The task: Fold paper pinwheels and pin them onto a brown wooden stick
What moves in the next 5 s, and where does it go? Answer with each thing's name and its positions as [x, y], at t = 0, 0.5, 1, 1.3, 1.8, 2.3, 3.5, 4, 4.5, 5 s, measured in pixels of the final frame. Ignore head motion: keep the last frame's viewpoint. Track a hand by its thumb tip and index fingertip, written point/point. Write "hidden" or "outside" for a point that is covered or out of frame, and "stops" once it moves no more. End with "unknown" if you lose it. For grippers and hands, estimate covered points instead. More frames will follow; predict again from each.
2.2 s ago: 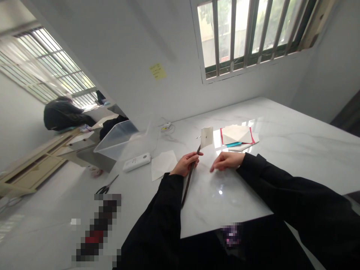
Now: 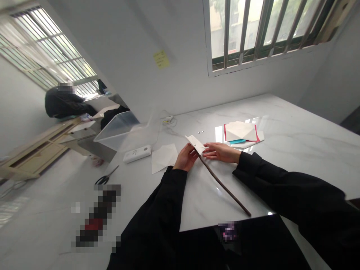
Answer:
brown wooden stick: [220, 182] [225, 186] [209, 185] [210, 187] [213, 191] stops
white folded paper: [196, 144] [201, 144] [204, 137] [200, 142] [198, 145] [200, 147] stops
small metal pin: [195, 145] [202, 146] [205, 137] [201, 143] [200, 146] [203, 147] [204, 147] [204, 148] [204, 148] hidden
left hand: [195, 145]/[195, 144] [200, 145]/[202, 145] [195, 143]/[195, 140] [199, 144]/[198, 142] [200, 146]/[197, 143] [204, 147]/[200, 142] [206, 147]/[201, 141] [205, 147]/[202, 141] stops
right hand: [205, 145]/[203, 147] [204, 148]/[204, 147] [209, 140]/[210, 139] [206, 144]/[207, 141] [206, 146]/[206, 134] [205, 148]/[203, 146] stops

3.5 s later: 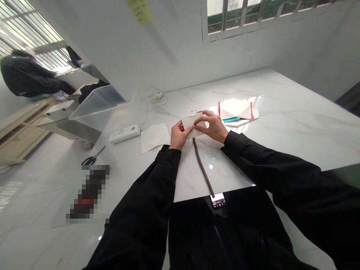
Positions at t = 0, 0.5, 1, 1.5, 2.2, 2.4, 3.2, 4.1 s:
white folded paper: [192, 124] [193, 126] [193, 125] [193, 125] [193, 126] [193, 126] [180, 120] [188, 128]
left hand: [196, 126]/[191, 120] [196, 126]/[192, 121] [195, 125]/[192, 121] [194, 124]/[193, 121] [195, 125]/[193, 121] [195, 125]/[194, 121] [176, 117]/[169, 117] [189, 124]/[180, 114]
right hand: [196, 127]/[195, 126] [195, 127]/[195, 126] [196, 127]/[195, 127] [195, 127]/[193, 126] [195, 127]/[193, 128] [195, 126]/[194, 128] [202, 130]/[200, 131] [189, 127]/[188, 114]

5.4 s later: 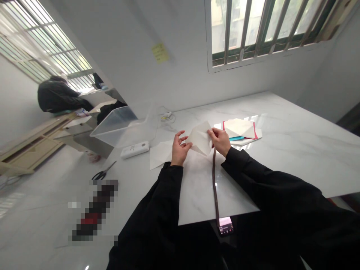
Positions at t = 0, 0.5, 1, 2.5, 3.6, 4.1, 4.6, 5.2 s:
brown wooden stick: [214, 187] [214, 187] [214, 187] [214, 187] [214, 187] [214, 187] [215, 165] [216, 148]
white folded paper: [200, 139] [201, 139] [197, 140] [193, 140] [198, 139] [180, 143] [166, 150] [164, 153]
left hand: [193, 145]/[185, 131] [194, 142]/[186, 142] [192, 142]/[189, 133] [185, 139]/[182, 137] [194, 143]/[190, 132] [174, 142]/[170, 134] [159, 155]/[158, 144] [209, 149]/[210, 147]
right hand: [208, 130]/[211, 139] [210, 132]/[217, 130] [206, 139]/[203, 132] [204, 133]/[204, 136] [205, 135]/[204, 130] [209, 183]/[208, 178] unknown

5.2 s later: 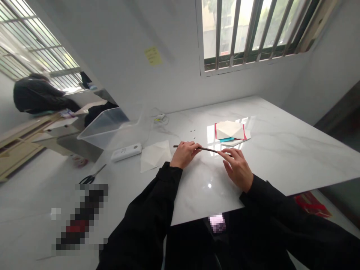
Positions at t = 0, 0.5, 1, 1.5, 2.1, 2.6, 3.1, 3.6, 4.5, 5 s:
brown wooden stick: [207, 149] [205, 139] [205, 147] [209, 162] [214, 164] [221, 167] stops
white creased paper: [229, 130] [229, 130] [229, 130] [229, 130] [232, 130] [218, 133] [201, 136] [200, 145] [197, 146] [197, 147]
left hand: [201, 151]/[203, 149] [197, 148]/[198, 146] [196, 152]/[202, 146] [201, 158]/[206, 157] [203, 156]/[208, 153] [186, 138]/[193, 138] [178, 135]/[194, 137] [192, 141]/[192, 139] [196, 145]/[194, 143] [197, 147]/[194, 144]

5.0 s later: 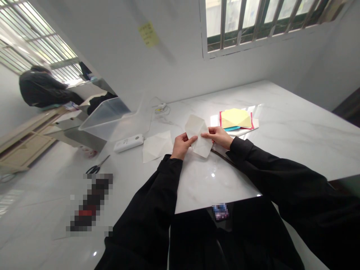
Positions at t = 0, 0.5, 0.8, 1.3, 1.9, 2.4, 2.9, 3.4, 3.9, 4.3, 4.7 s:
white creased paper: [199, 136] [199, 137] [200, 137] [204, 131] [205, 132] [203, 134] [203, 135] [202, 137] [204, 132] [207, 130] [207, 128]
left hand: [199, 137]/[196, 134] [199, 137]/[196, 134] [200, 138]/[198, 135] [199, 136]/[196, 137] [199, 136]/[195, 139] [197, 134]/[193, 136] [196, 133]/[191, 136] [194, 132]/[188, 136] [192, 135]/[190, 126] [202, 140]/[198, 138] [204, 141]/[200, 140]

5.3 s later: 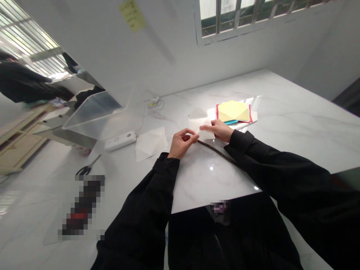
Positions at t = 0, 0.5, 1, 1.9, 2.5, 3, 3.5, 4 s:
white creased paper: [200, 125] [200, 125] [199, 126] [196, 123] [190, 120] [190, 120] [188, 122] [189, 115]
left hand: [200, 135]/[195, 137] [201, 135]/[196, 136] [201, 135]/[198, 137] [197, 131]/[194, 133] [185, 125]/[188, 128] [188, 130]/[187, 127] [182, 126]/[182, 125] [184, 128]/[180, 124]
right hand: [199, 129]/[202, 131] [198, 129]/[201, 132] [197, 131]/[200, 134] [197, 128]/[201, 132] [199, 130]/[202, 131] [198, 128]/[204, 125] [199, 130]/[196, 124] [201, 122]/[200, 120]

